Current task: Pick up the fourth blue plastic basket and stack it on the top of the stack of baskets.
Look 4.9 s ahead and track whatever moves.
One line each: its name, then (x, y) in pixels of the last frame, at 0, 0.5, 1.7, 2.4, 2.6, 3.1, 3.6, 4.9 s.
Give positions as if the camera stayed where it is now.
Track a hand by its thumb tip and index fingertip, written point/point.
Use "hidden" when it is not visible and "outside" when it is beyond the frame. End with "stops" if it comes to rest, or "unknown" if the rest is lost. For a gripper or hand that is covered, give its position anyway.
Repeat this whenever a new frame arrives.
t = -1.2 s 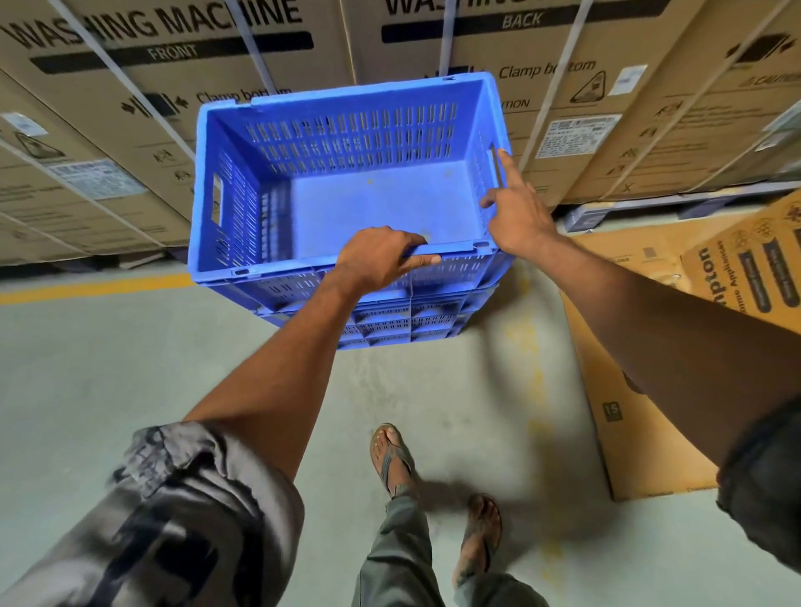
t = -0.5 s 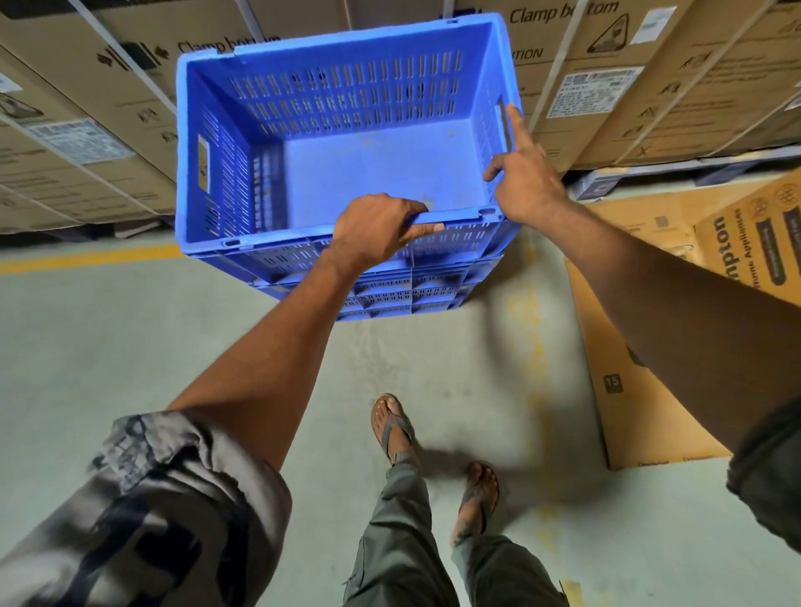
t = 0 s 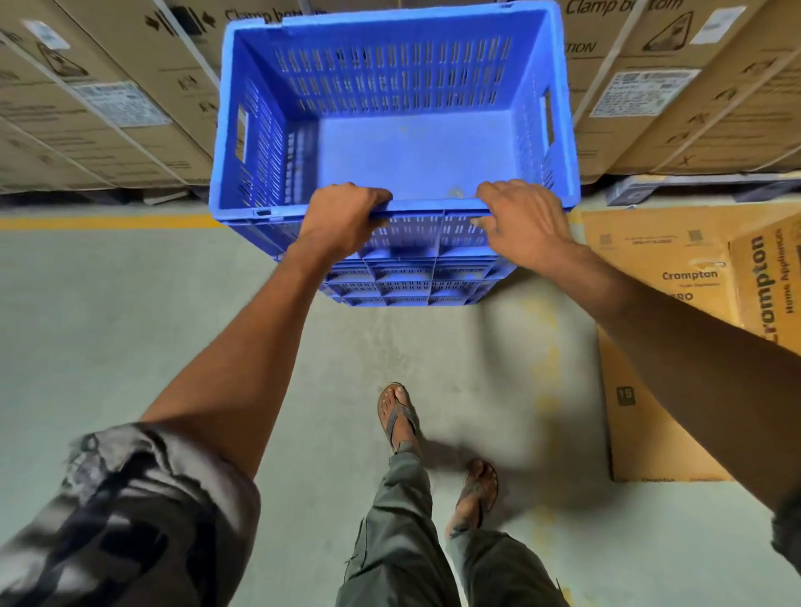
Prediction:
blue plastic basket: (396, 125) (399, 130) (351, 155) (364, 141) (382, 128) (391, 122) (382, 125) (390, 142)
left hand: (386, 220)/(380, 207) (384, 222)/(394, 194) (232, 224)/(271, 226) (212, 193)/(241, 199) (251, 199)/(276, 204) (270, 120)/(246, 60) (240, 136)/(229, 70) (350, 224)/(334, 182)
right hand: (486, 218)/(490, 201) (466, 236)/(466, 205) (222, 238)/(249, 206) (260, 175)/(281, 173) (309, 212)/(307, 171) (326, 219)/(319, 168) (328, 220)/(319, 161) (399, 221)/(405, 180)

